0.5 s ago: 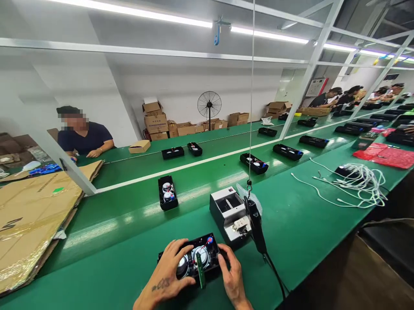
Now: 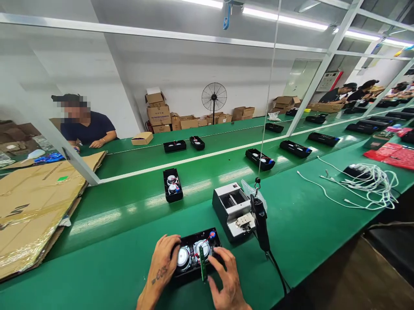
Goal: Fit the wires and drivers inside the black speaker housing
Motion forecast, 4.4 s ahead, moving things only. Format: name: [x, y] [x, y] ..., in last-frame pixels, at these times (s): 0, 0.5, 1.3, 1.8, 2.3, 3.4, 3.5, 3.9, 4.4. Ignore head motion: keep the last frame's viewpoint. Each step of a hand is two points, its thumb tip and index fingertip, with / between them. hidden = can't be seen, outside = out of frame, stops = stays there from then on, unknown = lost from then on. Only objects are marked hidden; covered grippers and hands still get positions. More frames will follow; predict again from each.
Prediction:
black speaker housing with two drivers: [193, 256] [193, 259] [202, 273] [201, 265] [201, 267] stops
green circuit board with wires: [202, 263] [202, 263] [202, 263] [190, 252] [201, 258] [200, 261] [195, 267] [197, 268] [199, 268]
left hand: [178, 246]/[181, 243] [173, 248]/[175, 248] [179, 291]/[181, 262] [184, 276]/[184, 273] [176, 261]/[183, 264] [185, 263]/[190, 258] [189, 271]/[194, 264] [195, 293]/[193, 277] [187, 291]/[191, 288]

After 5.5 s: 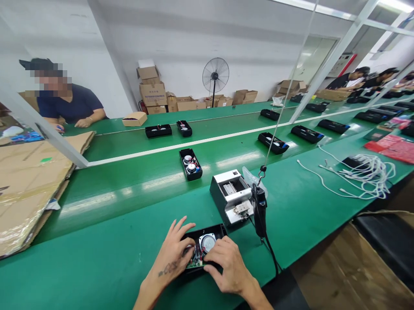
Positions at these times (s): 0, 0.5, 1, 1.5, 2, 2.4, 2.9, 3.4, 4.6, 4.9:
black speaker housing with two drivers: [198, 250] [198, 250] [199, 251] [200, 251] [200, 247] [196, 238] [196, 237] [197, 237] [199, 250] [195, 245]
black corded electric screwdriver: [260, 212] [260, 212] [260, 212] [260, 212] [260, 212] [260, 212] [260, 212] [260, 212] [262, 208] [276, 214]
left hand: [188, 243]/[193, 247] [181, 262]/[187, 259] [180, 274]/[185, 260] [180, 271]/[192, 259] [185, 272]/[190, 260] [186, 260]/[180, 249] [186, 257]/[177, 248] [189, 257]/[179, 250] [192, 275]/[186, 268] [189, 263]/[185, 264]
right hand: [206, 265]/[204, 264] [212, 258]/[204, 256] [199, 264]/[193, 272] [200, 272]/[190, 272] [196, 270]/[188, 266] [189, 253]/[184, 242] [191, 255]/[186, 241] [188, 254]/[185, 238] [254, 204]/[259, 196] [263, 206]/[266, 208]

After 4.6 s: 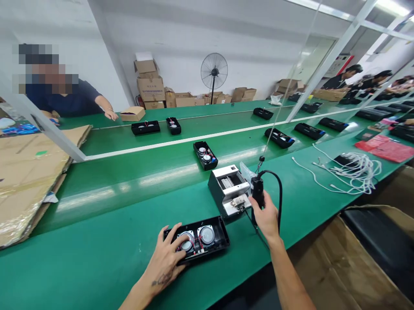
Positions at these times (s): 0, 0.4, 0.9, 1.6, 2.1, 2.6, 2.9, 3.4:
black speaker housing with two drivers: [197, 241] [193, 237] [194, 236] [195, 236] [196, 236] [195, 233] [194, 237] [192, 237]
black corded electric screwdriver: [257, 201] [270, 206] [256, 199] [211, 240] [203, 251] [203, 251] [275, 223] [257, 225]
left hand: [189, 264]/[184, 258] [186, 253]/[183, 254] [189, 255]/[185, 254] [196, 254]/[194, 247] [194, 252]/[196, 244] [191, 251]/[193, 249] [183, 254]/[185, 252] [203, 246]/[203, 242]
right hand: [249, 197]/[255, 191] [259, 199]/[261, 201] [241, 196]/[246, 197] [188, 248]/[192, 237] [177, 259]/[183, 256] [179, 267]/[186, 251] [257, 219]/[261, 210] [238, 221]/[244, 220]

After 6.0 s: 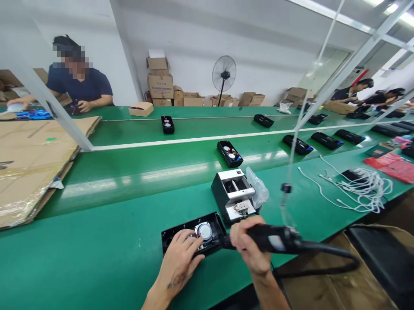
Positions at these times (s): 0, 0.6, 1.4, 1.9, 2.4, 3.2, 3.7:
black speaker housing with two drivers: [195, 238] [194, 239] [189, 223] [191, 232] stops
black corded electric screwdriver: [262, 239] [253, 203] stops
left hand: [199, 250]/[202, 240] [179, 256]/[180, 244] [178, 223]/[170, 215] [181, 242]/[176, 232] [179, 252]/[180, 243] [182, 249]/[178, 240] [169, 244]/[165, 231]
right hand: [251, 230]/[253, 225] [244, 225]/[261, 215] [202, 223]/[201, 216] [204, 239]/[204, 238] [208, 248]/[205, 249] [204, 248]/[205, 249] [206, 245]/[206, 244]

